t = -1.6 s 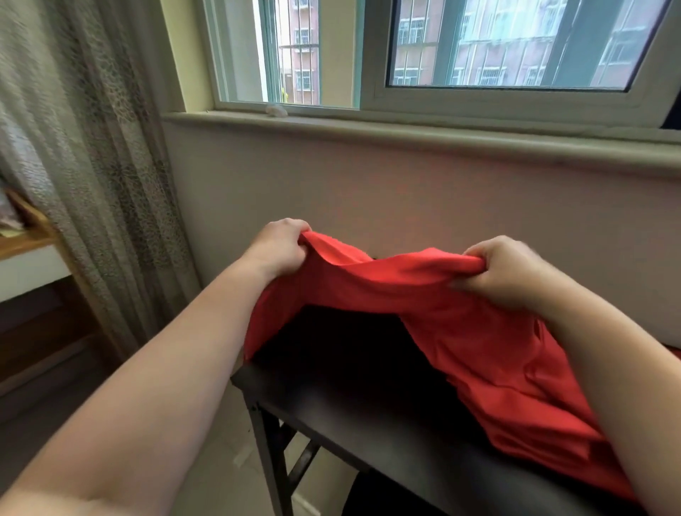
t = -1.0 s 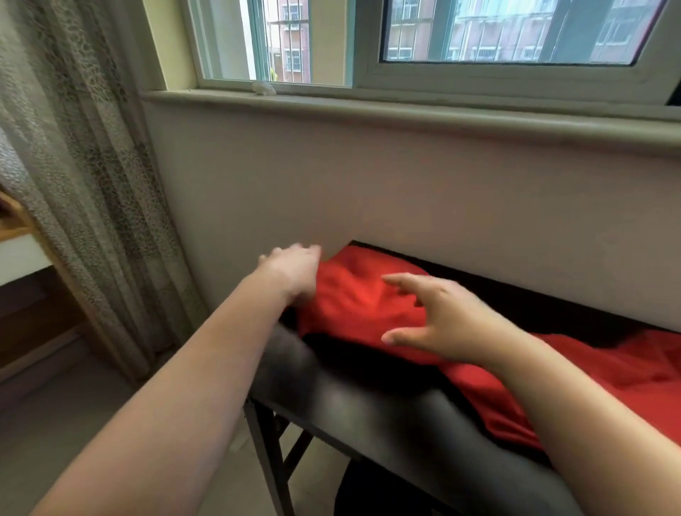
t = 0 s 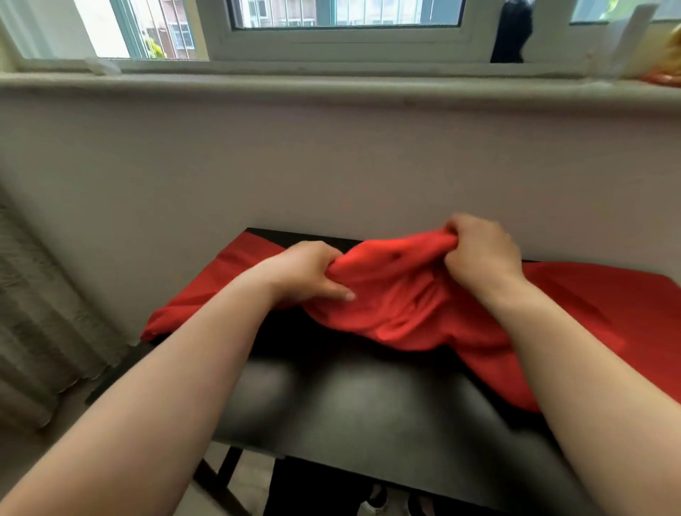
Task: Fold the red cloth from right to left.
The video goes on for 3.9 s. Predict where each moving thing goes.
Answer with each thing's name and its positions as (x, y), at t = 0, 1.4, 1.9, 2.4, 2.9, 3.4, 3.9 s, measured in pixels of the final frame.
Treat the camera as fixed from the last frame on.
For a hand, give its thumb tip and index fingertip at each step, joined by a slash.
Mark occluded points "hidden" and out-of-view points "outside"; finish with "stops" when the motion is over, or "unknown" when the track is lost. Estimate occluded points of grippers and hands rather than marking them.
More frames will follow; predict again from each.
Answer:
red fringed cloth: (415, 293) (510, 367) (496, 379) (450, 382) (474, 304) (580, 398) (584, 382)
left hand: (343, 291)/(339, 283) (504, 311)/(511, 297) (585, 345)/(578, 317) (501, 342)/(499, 306) (645, 349)/(644, 315) outside outside
right hand: (460, 253)/(445, 236) (593, 374)/(587, 365) (608, 373)/(621, 346) (525, 371)/(548, 338) (646, 390)/(678, 363) outside outside

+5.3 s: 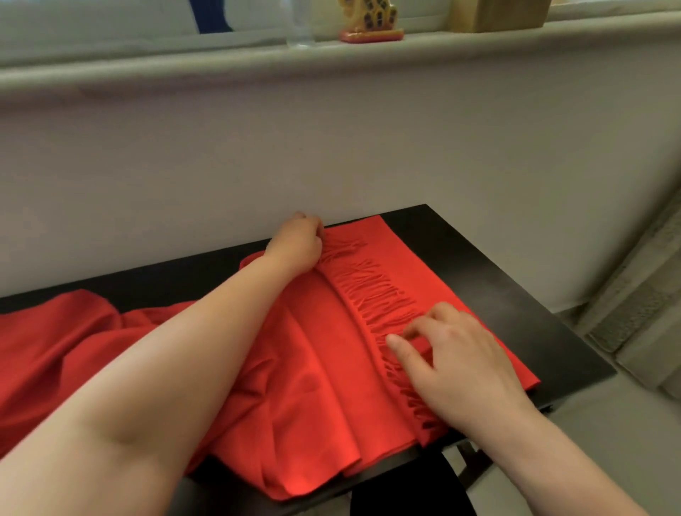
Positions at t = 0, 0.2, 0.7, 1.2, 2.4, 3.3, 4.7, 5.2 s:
red fringed cloth: (293, 367) (297, 361) (313, 366) (344, 358) (288, 327) (340, 341) (234, 355) (265, 342)
left hand: (311, 236)/(321, 231) (354, 260)/(345, 239) (374, 238)/(372, 216) (410, 227)/(418, 229) (316, 248)/(330, 247) (367, 206)/(360, 207) (250, 253)/(238, 262) (264, 243)/(258, 245)
right hand: (385, 334)/(397, 332) (392, 348)/(404, 301) (446, 316)/(455, 284) (480, 312)/(500, 328) (376, 325)/(381, 317) (450, 299)/(459, 318) (268, 469)/(262, 466) (311, 344)/(314, 337)

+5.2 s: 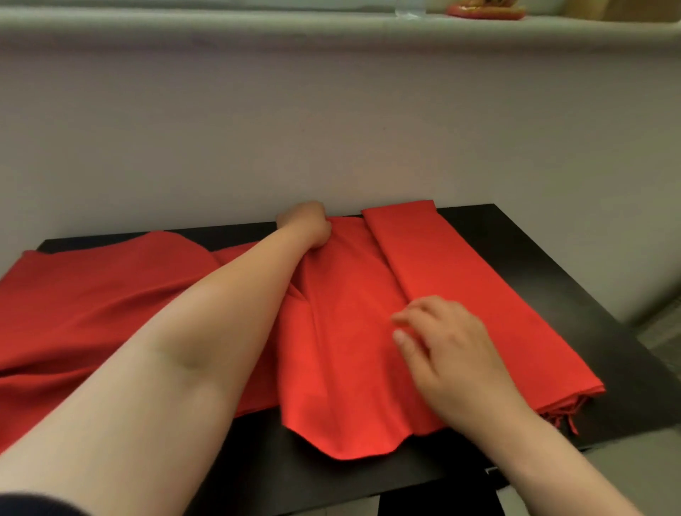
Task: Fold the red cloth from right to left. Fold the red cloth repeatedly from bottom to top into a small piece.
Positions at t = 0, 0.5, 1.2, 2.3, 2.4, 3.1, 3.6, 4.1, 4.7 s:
red fringed cloth: (314, 319) (347, 314) (406, 332) (403, 307) (373, 312) (327, 352) (287, 272) (334, 250) (318, 308)
left hand: (327, 220)/(319, 222) (368, 212)/(358, 207) (502, 261)/(494, 236) (464, 162)/(474, 157) (433, 167)/(440, 159) (421, 237)/(419, 218) (451, 257)/(438, 228) (496, 240)/(489, 215) (384, 433)/(366, 378)
right hand: (394, 332)/(389, 325) (479, 310)/(490, 277) (535, 313)/(547, 280) (602, 272)/(608, 275) (560, 275)/(559, 274) (447, 322)/(443, 292) (462, 327)/(465, 284) (528, 311)/(522, 273) (409, 416)/(408, 398)

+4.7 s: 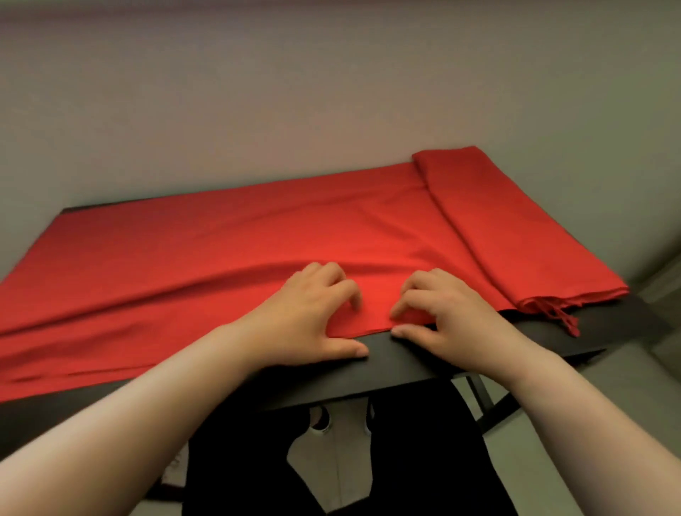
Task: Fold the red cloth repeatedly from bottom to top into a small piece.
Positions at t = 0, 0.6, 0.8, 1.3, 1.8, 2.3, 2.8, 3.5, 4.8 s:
red fringed cloth: (309, 245) (282, 259) (257, 260) (229, 246) (153, 254) (134, 261) (138, 271) (128, 272) (116, 269)
left hand: (368, 345)/(355, 307) (301, 357)/(293, 337) (249, 351)/(241, 350) (84, 360)/(79, 358) outside outside outside outside outside
right hand: (391, 333)/(391, 322) (366, 340)/(374, 340) (289, 314)/(288, 314) (112, 293)/(102, 281) (38, 318)/(43, 306) (32, 316)/(41, 304) outside outside outside

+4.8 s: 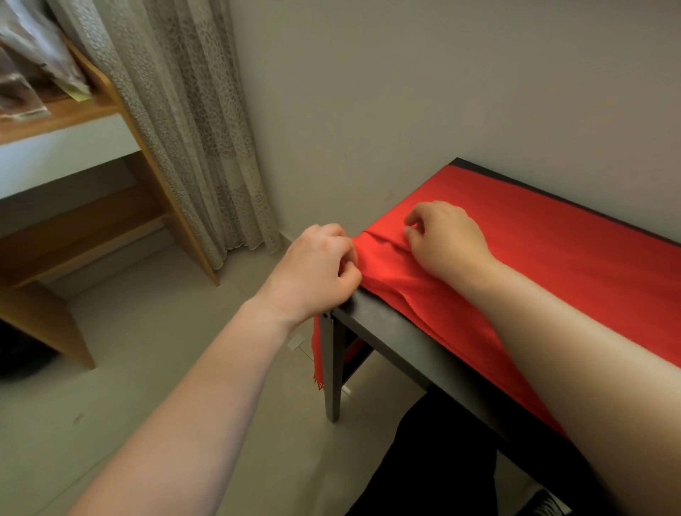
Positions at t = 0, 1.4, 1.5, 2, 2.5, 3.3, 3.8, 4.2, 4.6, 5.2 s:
red fringed cloth: (548, 261) (498, 296) (501, 292) (507, 289) (511, 289) (516, 298) (515, 297) (501, 295) (499, 290) (549, 323)
left hand: (350, 263)/(349, 271) (439, 224)/(424, 188) (437, 222)/(424, 188) (476, 203)/(447, 177) (475, 207)/(447, 190) (464, 224)/(447, 192) (464, 224)/(448, 192) (465, 222)/(452, 189) (466, 225)/(452, 191) (461, 219)/(457, 193)
right hand: (408, 227)/(407, 222) (456, 172)/(457, 181) (464, 170)/(463, 175) (487, 157)/(488, 155) (466, 153)/(469, 146) (485, 167)/(486, 168) (479, 167)/(472, 166) (463, 160)/(464, 160) (485, 150)/(484, 143) (473, 214)/(480, 187)

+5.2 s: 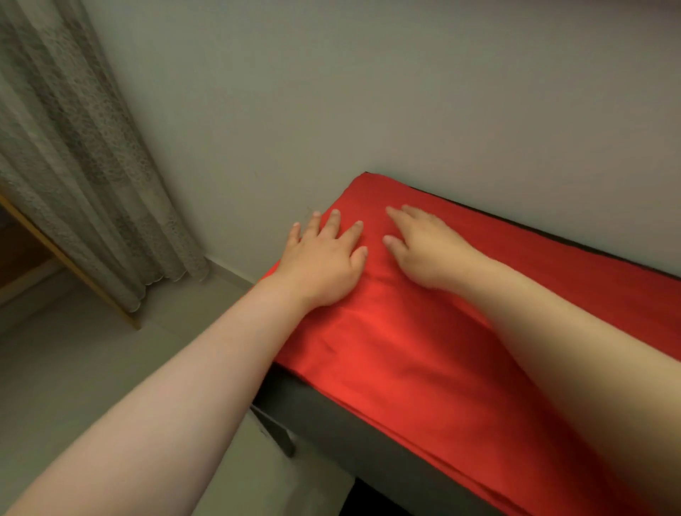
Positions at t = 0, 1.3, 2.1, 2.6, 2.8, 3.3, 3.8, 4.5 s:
red fringed cloth: (468, 346) outside (616, 390) (600, 387) (602, 382) (603, 382) (649, 419) outside
left hand: (367, 248)/(362, 217) outside/(615, 504) (645, 336)/(624, 293) (606, 249)/(599, 247) (618, 237)/(609, 236) (612, 239)/(607, 236) outside outside
right hand: (382, 238)/(387, 206) outside outside outside outside outside outside outside

